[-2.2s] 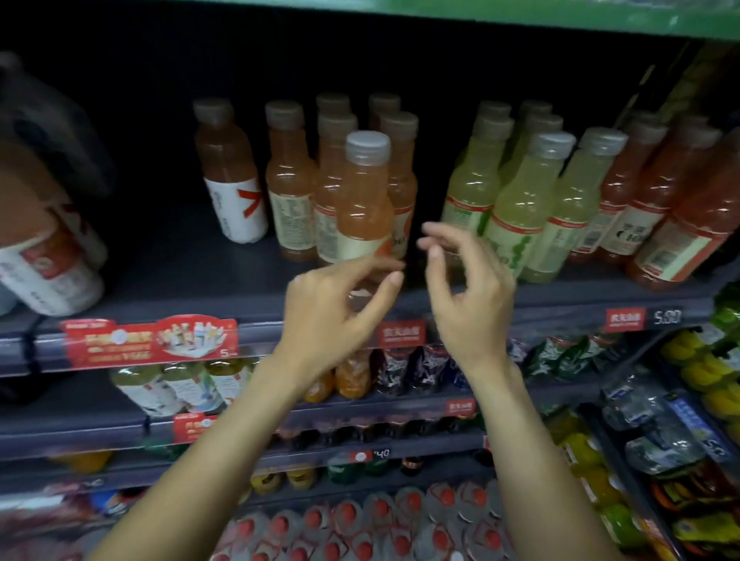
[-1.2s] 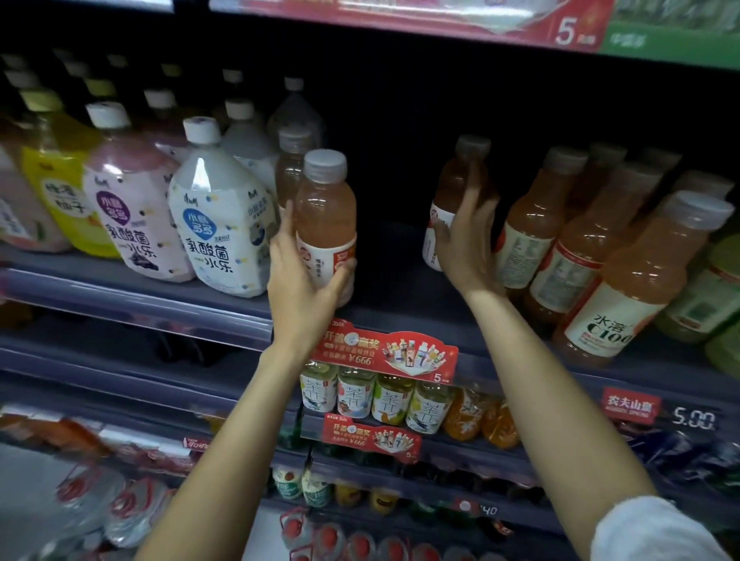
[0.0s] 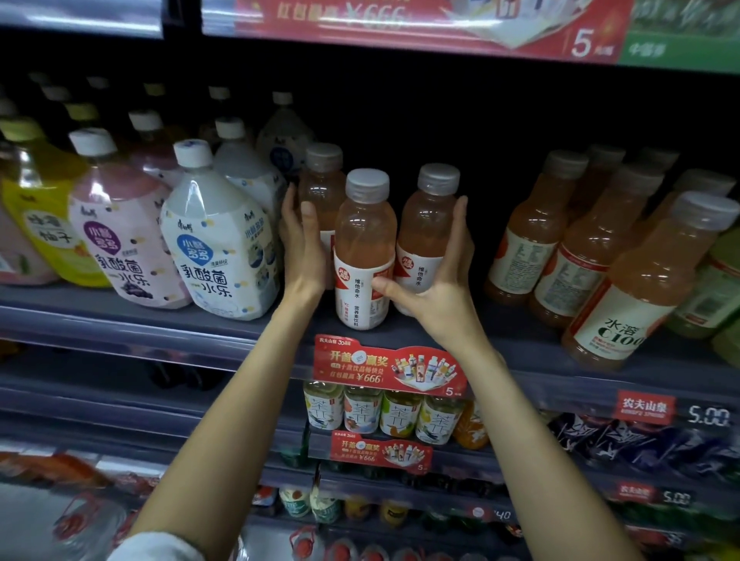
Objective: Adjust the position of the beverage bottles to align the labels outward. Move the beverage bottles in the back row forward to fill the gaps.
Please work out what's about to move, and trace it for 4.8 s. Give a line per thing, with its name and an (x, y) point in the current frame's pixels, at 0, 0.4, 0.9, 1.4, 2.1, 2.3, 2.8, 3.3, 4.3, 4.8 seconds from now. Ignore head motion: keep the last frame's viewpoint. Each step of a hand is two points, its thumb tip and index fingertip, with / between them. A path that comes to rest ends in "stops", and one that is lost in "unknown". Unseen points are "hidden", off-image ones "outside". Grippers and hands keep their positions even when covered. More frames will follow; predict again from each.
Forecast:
peach drink bottle with white V label: (365, 252) (372, 256) (382, 259) (378, 256) (391, 264) (384, 261) (364, 263) (331, 260) (323, 257) (320, 256)
peach drink bottle with white V label: (323, 202) (338, 211) (359, 202) (369, 188) (383, 170) (383, 170) (383, 170) (376, 188) (372, 225) (370, 223)
peach drink bottle with white V label: (425, 237) (428, 236) (431, 229) (432, 232) (430, 235) (430, 235) (430, 235) (430, 235) (443, 240) (447, 233)
left hand: (311, 195)/(290, 183) (332, 215)/(313, 191) (381, 233)/(338, 197) (371, 226)/(348, 201) (356, 262)/(360, 232) (399, 271)/(339, 234) (365, 275)/(359, 227) (347, 295)/(314, 228) (334, 287)/(309, 223) (334, 289)/(291, 219)
right hand: (373, 281)/(463, 198) (388, 264)/(461, 213) (401, 246)/(456, 210) (387, 270)/(451, 225) (443, 293)/(432, 280) (436, 257)/(419, 231) (377, 254)/(389, 188) (301, 252)/(348, 194) (432, 224)/(490, 168) (356, 196)/(399, 163)

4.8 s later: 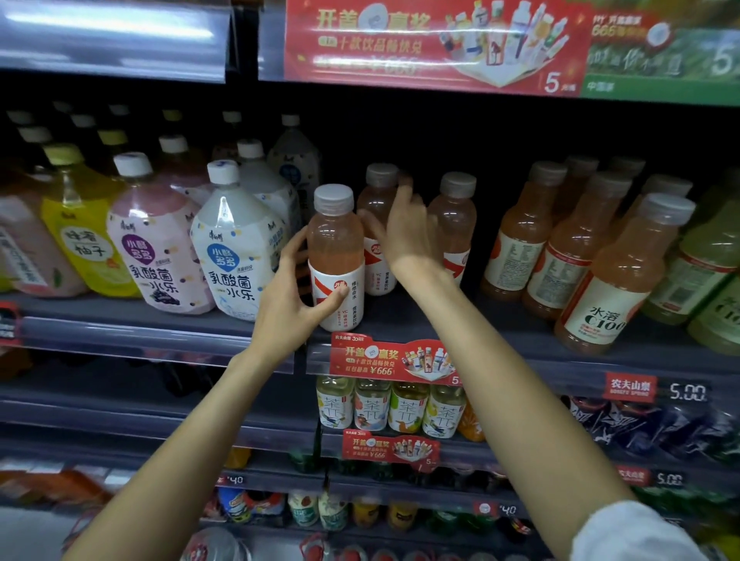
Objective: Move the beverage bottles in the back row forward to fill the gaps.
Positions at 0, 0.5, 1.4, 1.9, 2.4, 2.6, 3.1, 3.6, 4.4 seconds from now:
peach drink bottle with white V label: (377, 229) (351, 201) stops
peach drink bottle with white V label: (451, 231) (451, 231) (451, 231) (444, 241) (413, 264) (411, 266) (410, 265) (408, 264) (397, 264)
left hand: (350, 287)/(307, 227) (356, 283)/(313, 228) (347, 291)/(297, 226) (351, 304)/(302, 234) (351, 305)/(302, 237) (351, 305)/(302, 238) (351, 306)/(304, 239) (355, 302)/(299, 246) (624, 321)/(573, 270)
right hand: (364, 205)/(401, 175) (338, 216)/(352, 179) (392, 220)/(395, 192) (434, 239)/(463, 202) (399, 260)/(434, 215) (396, 263)/(432, 217) (391, 262)/(429, 219) (394, 265)/(435, 221) (630, 324)/(649, 289)

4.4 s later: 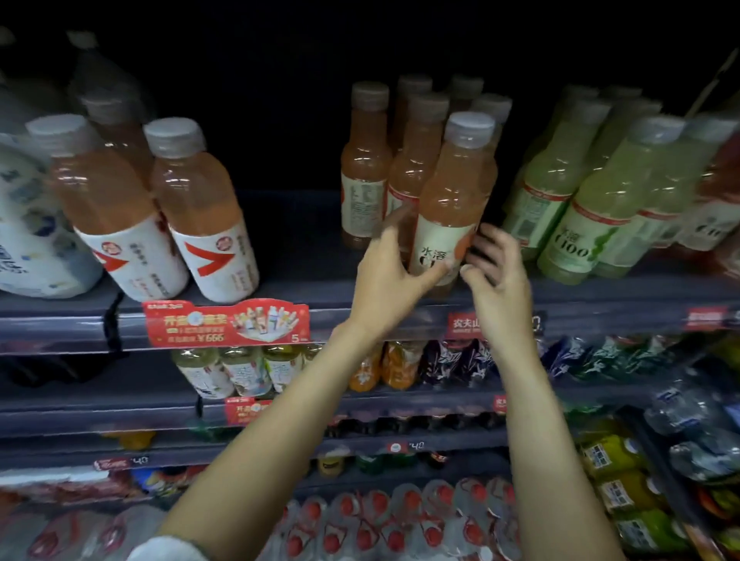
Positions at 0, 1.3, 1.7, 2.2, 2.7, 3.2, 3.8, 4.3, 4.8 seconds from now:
orange C100 bottle: (451, 206) (305, 213) (303, 211) (301, 212) (301, 209) (302, 212) (301, 211) stops
orange C100 bottle: (367, 168) (367, 168) (367, 168) (364, 165) (344, 181) (323, 171) (312, 159) (310, 163) (305, 154)
left hand: (452, 259)/(410, 209) (333, 262)/(279, 217) (329, 269)/(274, 219) (328, 272)/(274, 222) (328, 270)/(271, 217) (328, 272)/(273, 219) (326, 268)/(272, 212) (323, 268)/(273, 213) (319, 255)/(251, 202)
right hand: (459, 262)/(476, 223) (333, 242)/(330, 214) (379, 221)/(375, 200) (342, 162)/(343, 133) (337, 135)/(374, 115) (313, 140)/(323, 137) (309, 150)/(311, 133) (309, 153)/(311, 130) (396, 181)/(398, 155)

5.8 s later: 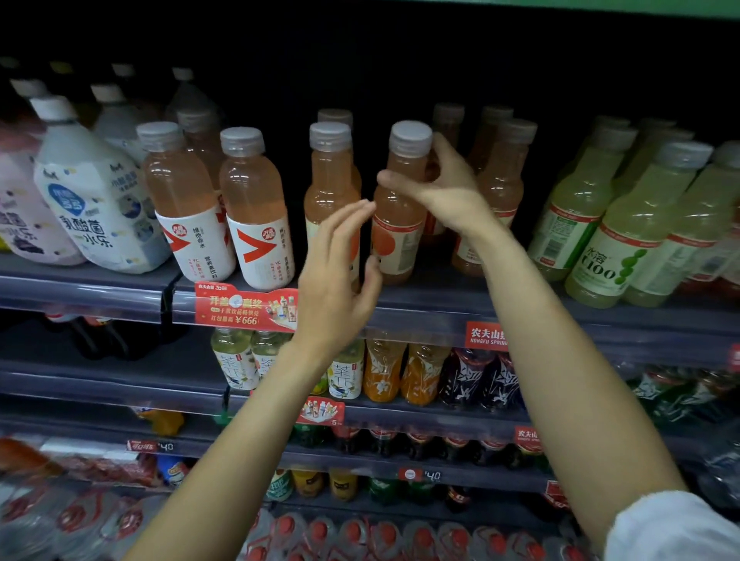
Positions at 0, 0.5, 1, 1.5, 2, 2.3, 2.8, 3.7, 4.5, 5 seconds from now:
orange C100 bottle: (399, 206) (411, 215) (410, 215) (411, 212) (409, 211) stops
orange C100 bottle: (442, 162) (442, 162) (442, 162) (442, 162) (446, 162) (446, 162) (448, 193) (447, 190) (414, 160) (415, 161)
left hand: (369, 252)/(363, 204) (428, 248)/(383, 176) (423, 250)/(379, 180) (426, 226)/(384, 153) (421, 222)/(383, 150) (420, 225)/(382, 153) (421, 221)/(380, 151) (422, 221)/(382, 149) (423, 220)/(382, 150) (420, 234)/(380, 168)
right hand: (378, 175)/(405, 142) (407, 182)/(418, 139) (432, 180)/(433, 153) (480, 220)/(480, 210) (441, 179)/(435, 148) (427, 164)/(432, 159) (440, 169)/(480, 131) (431, 155)/(455, 168) (415, 171)/(416, 145) (415, 168)/(421, 139)

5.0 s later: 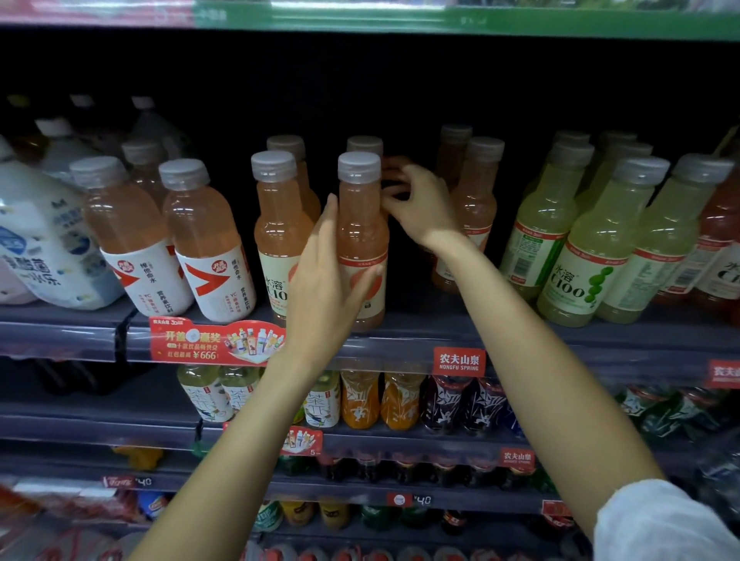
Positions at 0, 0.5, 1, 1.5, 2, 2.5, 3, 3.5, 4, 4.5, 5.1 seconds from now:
orange C100 bottle: (467, 216) (467, 216) (448, 232) (440, 244) stops
orange C100 bottle: (451, 160) (451, 160) (451, 160) (451, 160) (451, 160) (469, 193) (453, 195) (447, 193) (447, 192) (453, 196) (453, 196)
green C100 bottle: (543, 222) (543, 222) (543, 222) (543, 222) (543, 222) (543, 222) (543, 222) (543, 222) (543, 222) (543, 222) (526, 239)
left hand: (376, 261)/(329, 196) (393, 274)/(394, 238) (375, 281)/(365, 239) (441, 305)/(406, 238) (461, 273)/(406, 219) (459, 272)/(405, 218) (458, 271)/(404, 220) (456, 272)/(403, 222) (458, 270)/(399, 221) (543, 265)/(519, 225) (536, 274)/(489, 216)
right hand: (372, 192)/(378, 162) (471, 214)/(513, 170) (434, 251)/(475, 194) (422, 260)/(459, 207) (460, 218)/(453, 187) (449, 214)/(445, 180) (444, 191)/(442, 185) (441, 195)/(437, 190) (454, 203)/(448, 189) (613, 274)/(631, 255) (576, 284)/(640, 239)

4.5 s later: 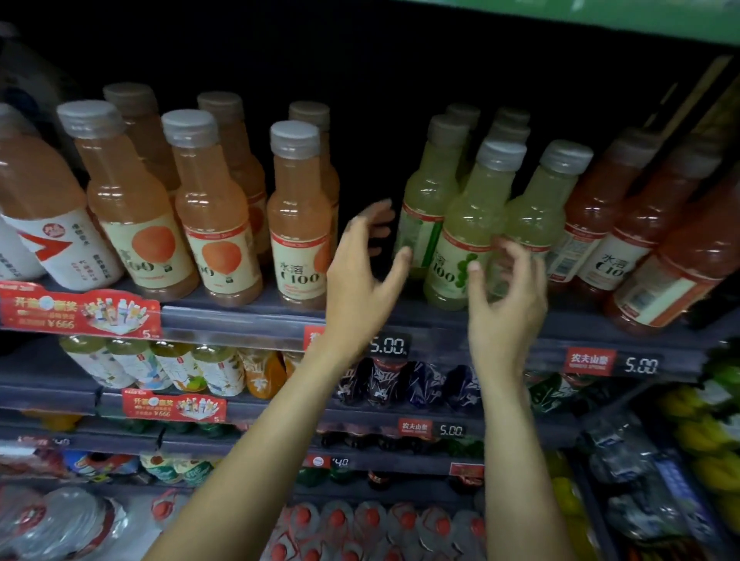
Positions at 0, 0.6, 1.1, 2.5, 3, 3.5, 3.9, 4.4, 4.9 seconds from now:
green C100 bottle: (427, 199) (405, 218) (402, 224) (385, 225) stops
green C100 bottle: (469, 228) (474, 225) (475, 220) (436, 210) (409, 185) (397, 177) (400, 170) stops
green C100 bottle: (503, 139) (503, 139) (503, 139) (503, 139) (503, 139) (503, 139) (503, 139) (484, 198) (473, 202)
left hand: (404, 247)/(383, 203) (409, 255)/(370, 192) (408, 251)/(371, 201) (398, 253)/(350, 193) (397, 253)/(352, 199) (395, 255)/(351, 201) (390, 255)/(347, 207) (491, 244)/(469, 191) (492, 224)/(461, 168)
right hand: (474, 261)/(495, 242) (449, 267)/(506, 226) (392, 291)/(424, 234) (421, 209)/(454, 170) (411, 164)/(418, 145) (402, 169)/(408, 142) (501, 229)/(502, 216) (508, 232)/(586, 186) (524, 236)/(599, 195)

